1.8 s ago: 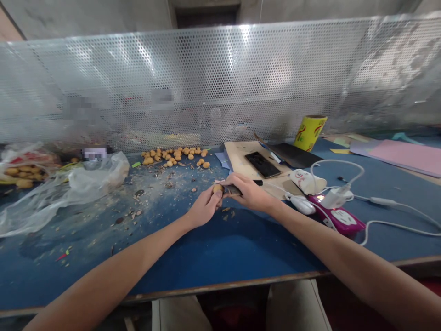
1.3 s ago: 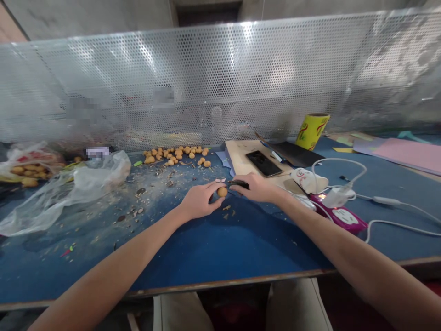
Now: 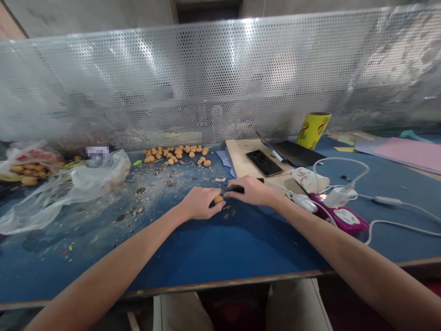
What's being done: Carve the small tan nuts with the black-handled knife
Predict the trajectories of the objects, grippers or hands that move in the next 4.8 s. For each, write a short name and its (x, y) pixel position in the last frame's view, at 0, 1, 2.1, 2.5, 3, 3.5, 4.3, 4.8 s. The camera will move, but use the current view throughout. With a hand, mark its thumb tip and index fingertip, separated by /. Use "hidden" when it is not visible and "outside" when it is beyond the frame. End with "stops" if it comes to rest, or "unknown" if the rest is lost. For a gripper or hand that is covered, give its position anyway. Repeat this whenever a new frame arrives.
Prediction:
small tan nut: (218, 199) (216, 190) (216, 195) (219, 194) (221, 192) stops
dark piece of sandpaper: (235, 189) (235, 190) (234, 189) (235, 186) (230, 185) (229, 188) (225, 187) (219, 185)
left hand: (223, 203)/(218, 202) (221, 195)/(217, 190) (216, 203)/(218, 196) (225, 199)/(221, 194) (226, 197)/(223, 194) (225, 196)/(222, 193) (226, 196)/(220, 183) (226, 195)/(216, 182)
right hand: (227, 195)/(229, 194) (230, 195)/(228, 196) (229, 192)/(225, 192) (230, 188)/(225, 187) (227, 184)/(219, 183) (226, 188)/(217, 187) (230, 189)/(216, 188) (231, 190)/(216, 182)

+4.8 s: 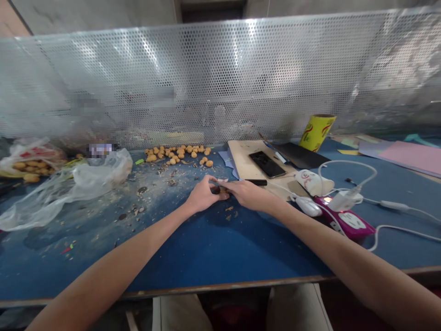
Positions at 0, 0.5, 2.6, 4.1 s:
right hand: (233, 191)/(218, 183) (232, 189)/(222, 171) unknown

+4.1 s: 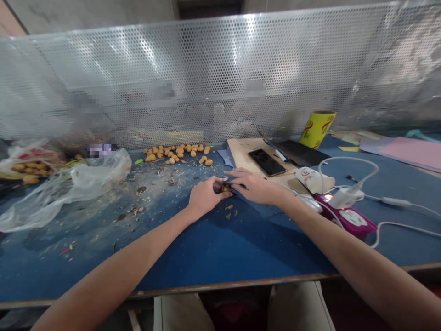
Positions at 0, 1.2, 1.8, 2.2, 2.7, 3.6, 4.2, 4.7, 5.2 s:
small tan nut: (225, 188) (223, 184) (220, 182) (220, 181) (217, 182) (221, 182) stops
dark piece of sandpaper: (225, 185) (235, 174) (229, 174) (230, 177) stops
left hand: (233, 193)/(222, 184) (228, 189)/(218, 173) (229, 186)/(222, 180) (227, 184)/(222, 180) (225, 182)/(223, 186) (228, 184)/(224, 189) stops
right hand: (233, 185)/(225, 186) (237, 169)/(233, 168) (234, 170)/(231, 169) (233, 177)/(225, 164) (230, 189)/(220, 172) (231, 181)/(220, 176) (232, 181)/(224, 173) (235, 183)/(226, 165) (234, 182)/(227, 159)

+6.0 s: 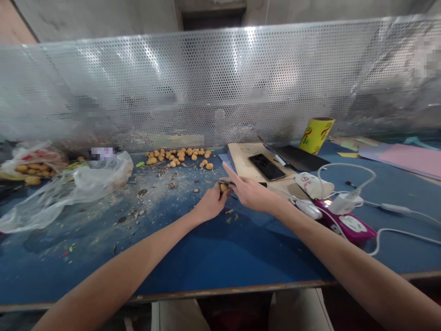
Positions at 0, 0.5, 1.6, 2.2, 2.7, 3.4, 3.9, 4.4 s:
right hand: (236, 187)/(223, 169) (235, 187)/(226, 165) (231, 183)/(222, 172) (232, 186)/(222, 176) (236, 186)/(221, 175) (239, 187)/(217, 180) (235, 185)/(219, 177) (233, 186)/(226, 183)

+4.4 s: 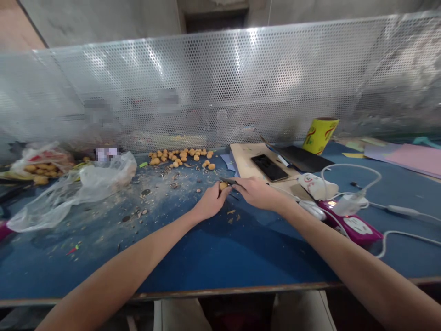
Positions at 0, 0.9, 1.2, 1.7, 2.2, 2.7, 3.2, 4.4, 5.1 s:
small tan nut: (223, 186) (224, 187) (226, 187) (225, 188) (223, 188) (223, 193) stops
dark piece of sandpaper: (229, 182) (232, 184) (234, 184) (233, 186) (234, 187) (234, 191) (227, 188) (226, 190) (228, 193)
left hand: (231, 187)/(226, 193) (231, 188)/(226, 192) (232, 189)/(228, 192) (232, 190)/(228, 196) (232, 189)/(227, 198) (230, 193)/(223, 204) (230, 197)/(219, 203) (227, 199)/(216, 201) (228, 197)/(215, 202)
right hand: (235, 186)/(228, 183) (234, 186)/(226, 189) (236, 188)/(222, 181) (229, 198)/(221, 179) (227, 193)/(221, 182) (230, 196)/(218, 185) (231, 192)/(232, 198) (230, 194)/(226, 196) (232, 195)/(222, 191)

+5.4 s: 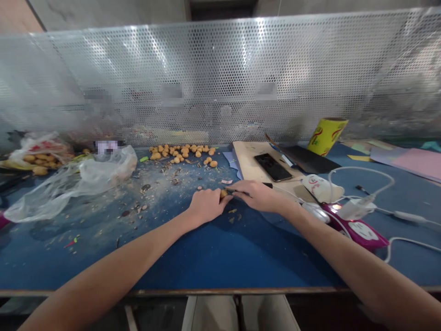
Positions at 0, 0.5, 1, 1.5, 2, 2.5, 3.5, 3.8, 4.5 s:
right hand: (235, 193)/(225, 191) (233, 191)/(233, 195) (233, 190)/(225, 173) (233, 191)/(225, 170) (234, 189)/(229, 165) (234, 187)/(229, 164) (233, 186)/(233, 160) (233, 186)/(232, 160) (232, 186)/(230, 162)

